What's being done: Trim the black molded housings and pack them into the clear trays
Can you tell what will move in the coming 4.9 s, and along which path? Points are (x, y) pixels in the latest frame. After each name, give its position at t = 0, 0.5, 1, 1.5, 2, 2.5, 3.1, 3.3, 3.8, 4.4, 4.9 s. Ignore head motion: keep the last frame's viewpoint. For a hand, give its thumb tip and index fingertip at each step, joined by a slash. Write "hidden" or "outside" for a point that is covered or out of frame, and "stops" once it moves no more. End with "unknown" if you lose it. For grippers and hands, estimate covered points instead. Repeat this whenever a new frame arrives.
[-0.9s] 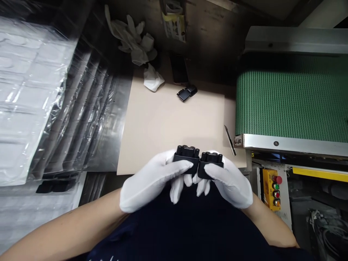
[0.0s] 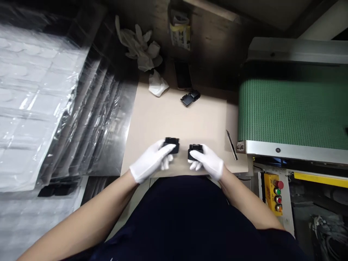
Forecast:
black molded housing: (171, 145) hidden hidden hidden hidden (159, 141) stops
black molded housing: (195, 152) (185, 149) stops
black molded housing: outside outside outside (347, 128) outside (259, 197) (224, 184) (224, 185) (228, 190) (230, 182) (233, 185)
right hand: (188, 154)/(190, 158) (201, 172)/(207, 167) outside/(330, 201) (304, 215)/(294, 207) (333, 226)/(321, 212) (261, 203)/(259, 192) (236, 187)/(233, 190) (232, 184)/(233, 188) (230, 186)/(236, 210) (233, 194)/(231, 202) (235, 200)/(235, 205)

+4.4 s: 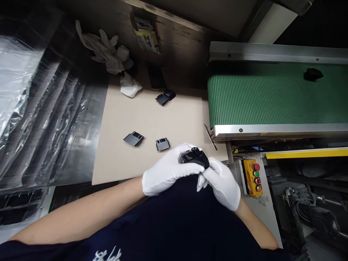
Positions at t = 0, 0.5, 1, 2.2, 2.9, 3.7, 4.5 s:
black molded housing: (195, 157) (197, 159) (196, 160) (194, 162) (193, 163) (183, 165) (172, 173)
slim metal utility knife: (210, 137) (210, 137) (210, 137) (210, 137) (210, 137) (208, 134) (203, 155)
left hand: (205, 170)/(207, 161) (207, 172)/(205, 159) (209, 175)/(205, 161) (203, 181)/(201, 155) (203, 178)/(202, 153) (191, 174)/(189, 169) (178, 191)/(181, 169)
right hand: (199, 167)/(199, 176) (200, 171)/(201, 176) (199, 172)/(198, 172) (202, 164)/(206, 186) (199, 170)/(204, 181) (205, 146)/(204, 143) (203, 157)/(195, 152)

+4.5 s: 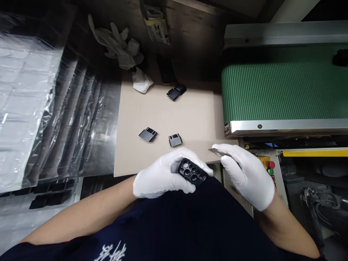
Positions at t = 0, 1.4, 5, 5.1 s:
black molded housing: (192, 172) (193, 165) hidden hidden
black molded housing: (341, 58) (341, 58) (303, 116) (292, 136)
left hand: (200, 190)/(201, 168) (202, 176)/(201, 163) outside outside
right hand: (223, 155)/(213, 150) (210, 170)/(200, 155) unknown

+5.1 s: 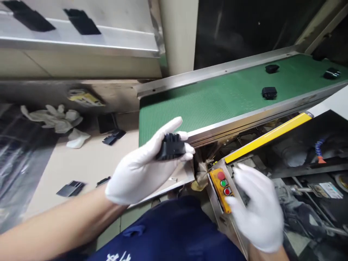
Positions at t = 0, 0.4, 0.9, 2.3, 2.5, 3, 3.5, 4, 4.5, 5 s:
black molded housing: (171, 147) (106, 182) (79, 209) (74, 208) (67, 213) (65, 212) (81, 210) (94, 203) stops
left hand: (164, 131)/(180, 120) (69, 165)/(100, 156) (35, 200)/(74, 186) (22, 220)/(62, 192) (10, 226)/(27, 198) (10, 221)/(24, 199) (50, 219)/(30, 215) (38, 209)/(55, 187) (46, 211)/(55, 194) (46, 207)/(62, 194)

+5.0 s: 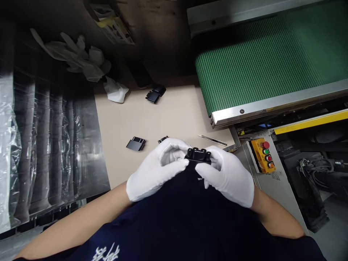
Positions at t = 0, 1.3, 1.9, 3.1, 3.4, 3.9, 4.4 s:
black molded housing: (197, 159) (199, 158) (201, 163) (203, 165) (225, 167) (294, 163) (295, 164)
left hand: (189, 162)/(188, 151) (198, 170)/(195, 151) (193, 169)/(200, 163) (201, 170)/(204, 151) (223, 165)/(224, 153) (298, 166)/(285, 154) (311, 166)/(300, 165)
right hand: (194, 165)/(200, 167) (194, 168)/(191, 152) (200, 160)/(191, 149) (197, 175)/(197, 149) (225, 171)/(219, 153) (292, 163)/(289, 153) (298, 161)/(288, 151)

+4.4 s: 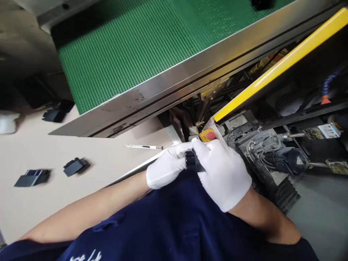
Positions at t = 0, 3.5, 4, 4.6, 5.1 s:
black molded housing: (263, 4) (263, 4) outside hidden outside
slim metal utility knife: (145, 146) (145, 146) (145, 146) (145, 146) (136, 145)
left hand: (199, 161)/(200, 161) (247, 1)/outside (242, 18)/(255, 0) unknown
right hand: (202, 154)/(194, 143) (216, 150)/(211, 146) (219, 159)/(214, 153) (187, 158)/(181, 154) (135, 150)/(140, 147)

